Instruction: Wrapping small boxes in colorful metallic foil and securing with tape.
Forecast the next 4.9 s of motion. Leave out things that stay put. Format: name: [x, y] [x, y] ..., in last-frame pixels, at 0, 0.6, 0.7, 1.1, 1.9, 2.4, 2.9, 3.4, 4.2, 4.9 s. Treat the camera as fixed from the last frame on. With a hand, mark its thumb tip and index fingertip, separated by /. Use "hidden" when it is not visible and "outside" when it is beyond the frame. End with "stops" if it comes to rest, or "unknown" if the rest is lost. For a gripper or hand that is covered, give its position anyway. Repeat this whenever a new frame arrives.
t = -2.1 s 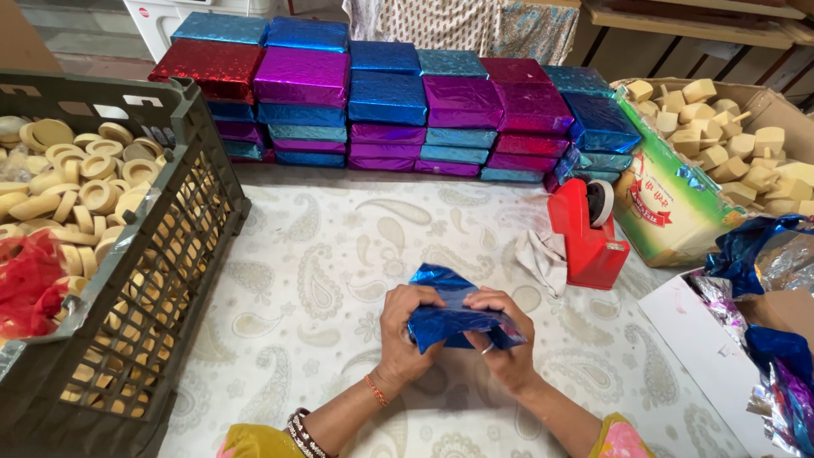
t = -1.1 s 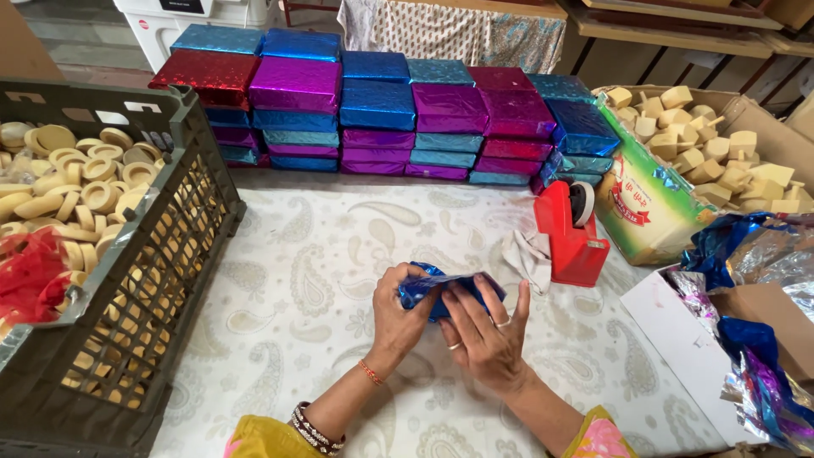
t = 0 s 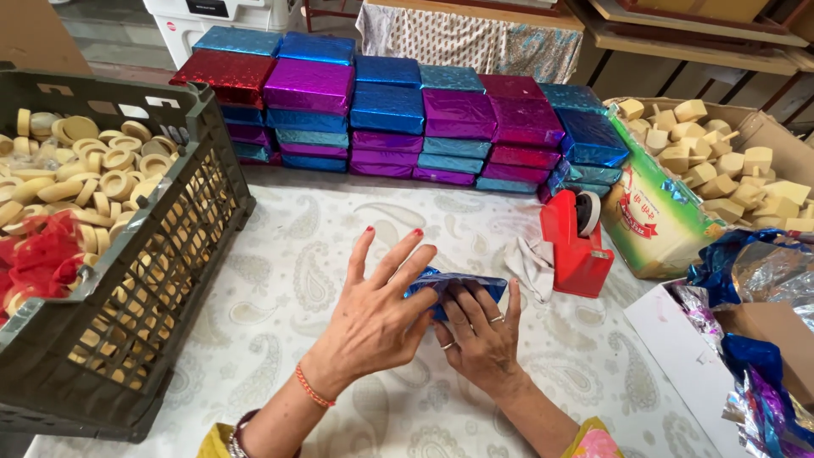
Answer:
left hand: [425, 313]/[428, 300] [404, 302]/[404, 301] [414, 311]/[425, 280] [432, 300]/[414, 251] [439, 278]/[427, 256] [442, 290]/[432, 259] [438, 282]/[428, 251] stops
right hand: [438, 319]/[445, 293] [436, 320]/[443, 291] [436, 319]/[444, 292] [440, 319]/[446, 291] [477, 297]/[516, 266] [482, 285]/[498, 283] [473, 288]/[519, 258] [475, 278]/[490, 265] [477, 284]/[492, 287] [459, 294]/[468, 288]

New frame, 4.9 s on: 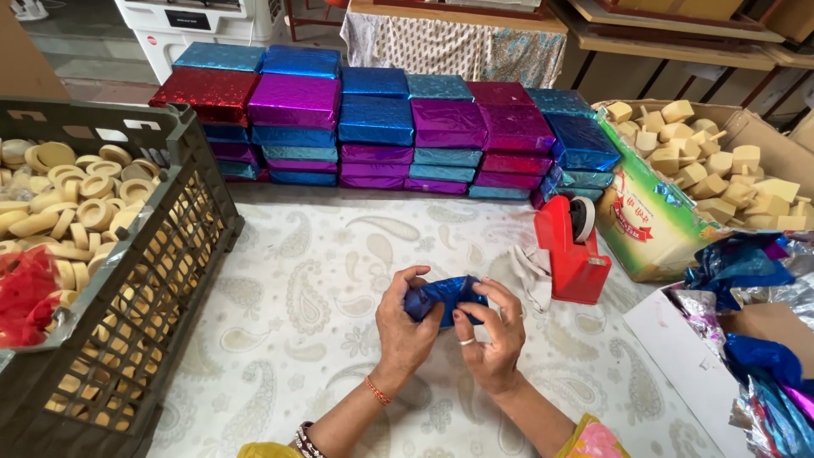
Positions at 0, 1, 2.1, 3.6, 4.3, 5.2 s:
left hand: [436, 302]/[426, 270] [438, 300]/[414, 267] [435, 290]/[425, 294] [431, 308]/[419, 306] [416, 300]/[405, 299] [420, 305]/[403, 295]
right hand: [456, 313]/[466, 306] [453, 303]/[464, 280] [450, 303]/[474, 274] [427, 318]/[439, 286] stops

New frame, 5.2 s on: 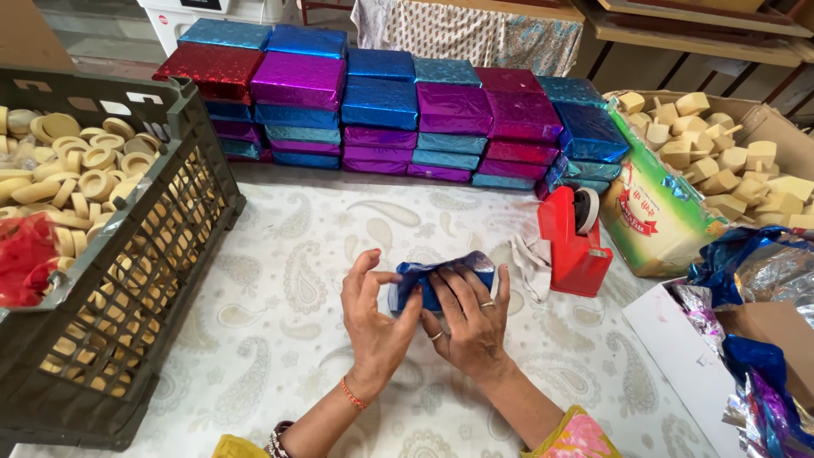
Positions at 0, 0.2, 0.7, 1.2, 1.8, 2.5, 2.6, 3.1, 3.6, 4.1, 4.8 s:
left hand: [415, 290]/[399, 279] [415, 297]/[411, 290] [424, 298]/[418, 291] [426, 301]/[420, 288] [428, 295]/[402, 273] [431, 290]/[405, 264] [431, 292]/[405, 266] [430, 294]/[403, 275] [419, 298]/[404, 303] [437, 304]/[425, 302] [425, 297]/[397, 267]
right hand: [420, 306]/[435, 273] [421, 309]/[438, 277] [421, 313]/[441, 278] [423, 312]/[445, 277] [432, 314]/[453, 282] [441, 305]/[443, 292] stops

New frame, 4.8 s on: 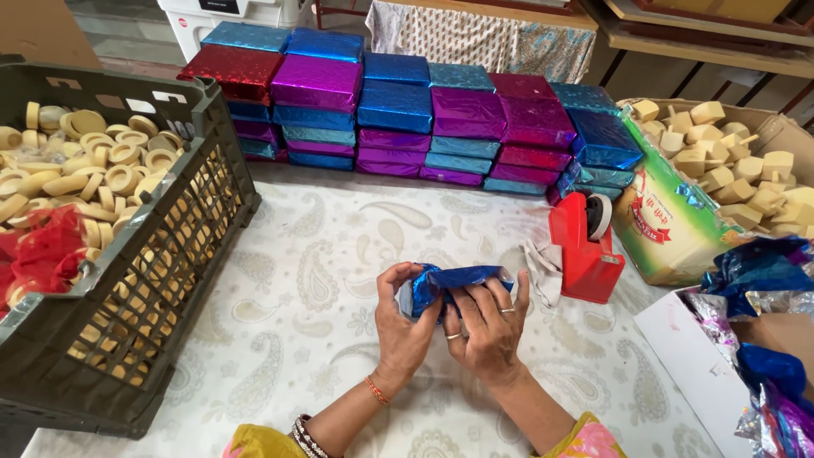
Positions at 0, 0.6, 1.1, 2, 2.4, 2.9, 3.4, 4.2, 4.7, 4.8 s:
left hand: [437, 294]/[410, 264] [445, 295]/[417, 262] [439, 308]/[432, 304] [441, 299]/[413, 273] [441, 298]/[419, 278] [437, 306]/[415, 276] [438, 301]/[413, 279] [437, 307]/[422, 294] [441, 301]/[426, 287] [441, 302]/[425, 283]
right hand: [450, 305]/[455, 286] [451, 306]/[464, 283] [450, 305]/[466, 283] [453, 304]/[469, 285] [454, 306]/[476, 288] [437, 300]/[439, 267] [463, 291]/[459, 284] [458, 288]/[448, 290] [494, 293]/[503, 279] [477, 297]/[482, 282]

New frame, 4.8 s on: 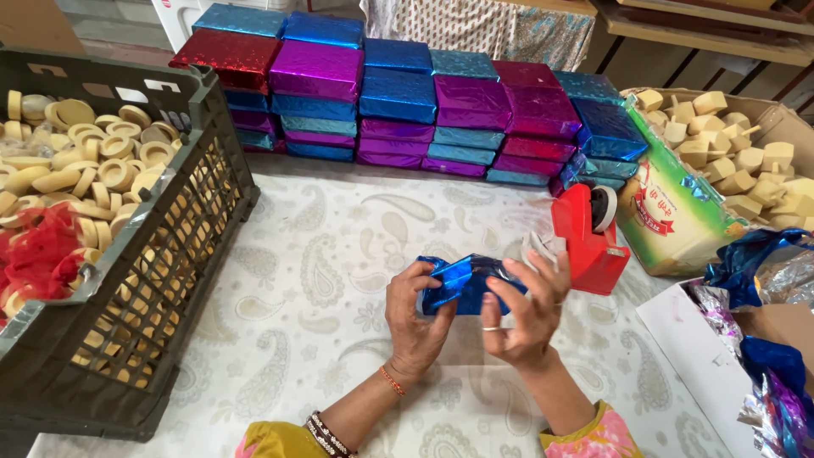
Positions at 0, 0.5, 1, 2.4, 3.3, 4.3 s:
small box wrapped in blue foil: [467, 286] [465, 284] [473, 284] [469, 266] stops
left hand: [451, 299]/[436, 281] [452, 302]/[441, 292] [447, 294]/[437, 282] [453, 275]/[446, 268] [459, 267]/[428, 238] [458, 272]/[433, 255]
right hand: [490, 296]/[496, 281] [467, 300]/[462, 297] [523, 273]/[540, 254] [495, 278]/[504, 274] [490, 278]/[499, 273] [491, 281]/[508, 272]

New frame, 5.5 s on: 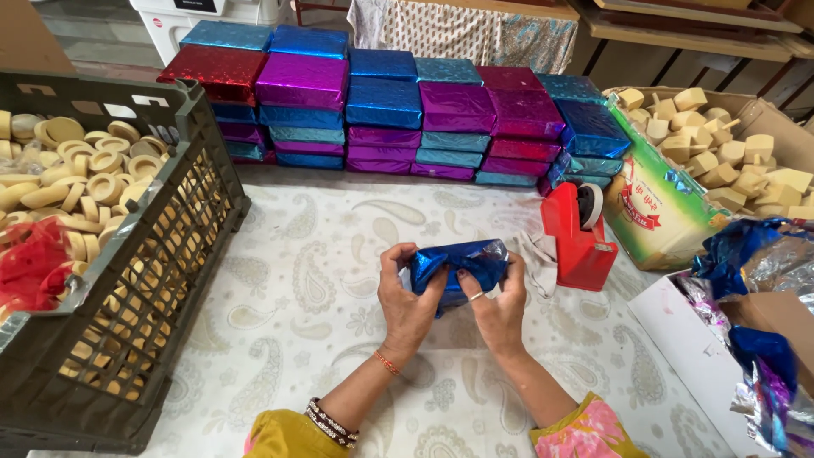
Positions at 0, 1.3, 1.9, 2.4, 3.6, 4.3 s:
left hand: [442, 269]/[413, 247] [444, 276]/[434, 269] [436, 267]/[434, 267] [443, 271]/[417, 236] [448, 268]/[428, 244] [457, 275]/[432, 233]
right hand: [463, 275]/[487, 254] [469, 275]/[477, 272] [467, 275]/[471, 268] [468, 276]/[471, 270] [465, 273]/[469, 268] [468, 282]/[465, 274]

